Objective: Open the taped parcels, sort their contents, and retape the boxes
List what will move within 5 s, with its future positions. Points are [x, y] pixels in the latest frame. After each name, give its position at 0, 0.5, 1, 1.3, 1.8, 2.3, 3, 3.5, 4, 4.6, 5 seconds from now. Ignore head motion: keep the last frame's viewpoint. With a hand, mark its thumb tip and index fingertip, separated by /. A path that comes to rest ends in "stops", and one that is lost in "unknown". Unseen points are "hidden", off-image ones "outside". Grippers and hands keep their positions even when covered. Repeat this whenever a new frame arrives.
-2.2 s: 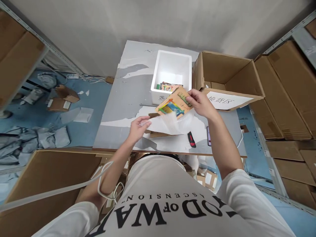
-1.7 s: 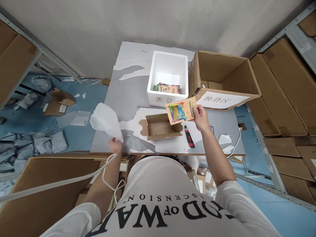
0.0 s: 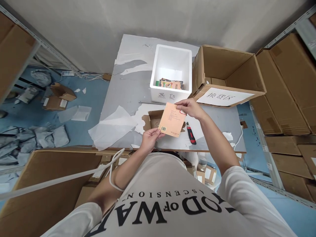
orange picture booklet: [172, 120] [173, 124] [171, 118] [171, 119] [176, 123] [170, 115] [175, 84] stops
left hand: [162, 131]/[162, 129] [162, 132]/[163, 132] [163, 134]/[163, 131] [162, 133]/[163, 132] [164, 132]/[166, 132] [163, 128]/[163, 129] [141, 134]/[141, 135] [155, 138]/[153, 135] [150, 131]/[150, 130] [148, 128]/[149, 129] [158, 126]/[152, 126]
right hand: [175, 107]/[173, 107] [177, 107]/[171, 105] [175, 104]/[173, 105] [175, 105]/[173, 106] [179, 108]/[173, 105] [176, 105]/[173, 105] [180, 85]/[181, 82] [179, 131]/[178, 128] [178, 131]/[178, 134] [180, 132]/[180, 132] [179, 125]/[181, 129]

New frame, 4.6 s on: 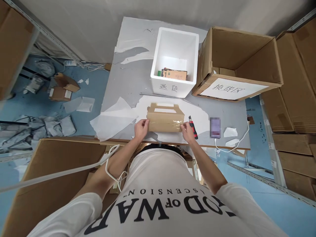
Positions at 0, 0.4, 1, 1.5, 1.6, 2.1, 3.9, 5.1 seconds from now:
translucent white wrapping sheet: [113, 120] [113, 120] [113, 120] [113, 120] [113, 120] [113, 120] hidden [213, 162]
small cardboard box with tabbed flaps: [165, 119] [167, 117] [166, 115] [165, 114] [165, 115] [168, 116] [182, 130] hidden
red and black utility knife: [193, 128] [193, 128] [196, 113] [164, 116] [167, 118] [201, 123] [194, 128] [194, 128]
left hand: [148, 122]/[149, 122] [158, 120]/[152, 119] [157, 117]/[153, 115] [154, 116]/[154, 115] [153, 116]/[154, 116] [154, 115]/[155, 116] [154, 127]/[161, 126] [203, 156]/[201, 149]
right hand: [180, 126]/[181, 126] [180, 119]/[182, 123] [192, 120]/[193, 111] [169, 118]/[158, 114] [175, 119]/[164, 115] [205, 127]/[196, 119] [204, 154]/[192, 143] [223, 186]/[226, 185]

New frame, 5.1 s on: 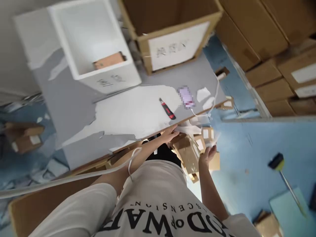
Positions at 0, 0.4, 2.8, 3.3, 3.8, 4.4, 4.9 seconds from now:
taped cardboard parcel with white labels: hidden hidden [117, 158] [113, 175] [121, 170] [114, 175] [85, 211]
left hand: [179, 132]/[178, 125] [97, 161]/[93, 152] [107, 168]/[113, 163] [115, 191]/[119, 184] [123, 180]/[123, 177] [117, 186]/[116, 183] [89, 230]/[87, 224]
right hand: [209, 149]/[214, 145] [142, 114]/[145, 102] [119, 151]/[122, 151] [107, 165]/[110, 163] [115, 162]/[118, 163] [108, 166]/[111, 168] [74, 198]/[80, 200]

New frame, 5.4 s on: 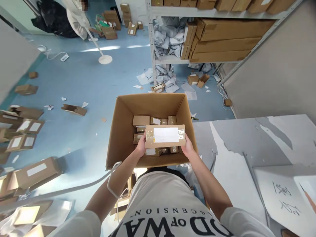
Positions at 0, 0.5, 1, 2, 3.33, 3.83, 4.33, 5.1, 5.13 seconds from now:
taped cardboard parcel with white labels: [165, 136] [180, 142] [224, 173] [238, 203] [237, 203] [232, 200] [243, 211] [233, 202] [235, 204]
left hand: [147, 136]/[152, 132] [163, 134]/[167, 135] [210, 152]/[214, 156] unknown
right hand: [184, 133]/[179, 133] [200, 147]/[194, 145] [246, 198]/[238, 189] [251, 236]/[245, 224] [243, 230]/[234, 226] [222, 223]/[227, 221] outside [229, 227]/[232, 225] [228, 226]/[232, 224]

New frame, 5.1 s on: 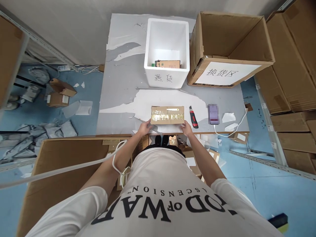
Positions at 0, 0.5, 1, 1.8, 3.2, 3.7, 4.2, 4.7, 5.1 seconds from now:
red and black utility knife: [194, 118] [194, 118] [194, 118] [194, 118] [174, 107] [162, 114] [163, 113] [164, 113] [184, 115]
left hand: [154, 125]/[154, 122] [152, 116]/[151, 123] [149, 120]/[151, 120] [152, 115]/[151, 122] [163, 130]/[165, 120] stops
right hand: [180, 126]/[180, 121] [181, 118]/[183, 122] unknown

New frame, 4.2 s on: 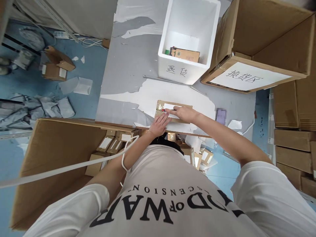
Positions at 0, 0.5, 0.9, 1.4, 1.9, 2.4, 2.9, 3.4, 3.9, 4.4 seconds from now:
red and black utility knife: [171, 112] [173, 112] [193, 118] [212, 129] [199, 125] [201, 130] [205, 136] [193, 128] [193, 100] [195, 116]
left hand: [165, 128]/[170, 118] [165, 128]/[170, 118] [165, 128]/[171, 118] [167, 130]/[171, 118] [175, 124]/[177, 103] [175, 123]/[176, 103] [176, 124]/[177, 103] [162, 99]/[163, 100] [160, 120]/[160, 118] [160, 114]/[160, 111]
right hand: [177, 114]/[165, 110] [179, 115]/[167, 111] [201, 121]/[186, 116] [219, 133]/[208, 124] [197, 128]/[199, 121] [201, 135]/[199, 125] [206, 140]/[204, 131] [194, 127]/[192, 127] [194, 97]/[193, 99] [193, 116]/[192, 116]

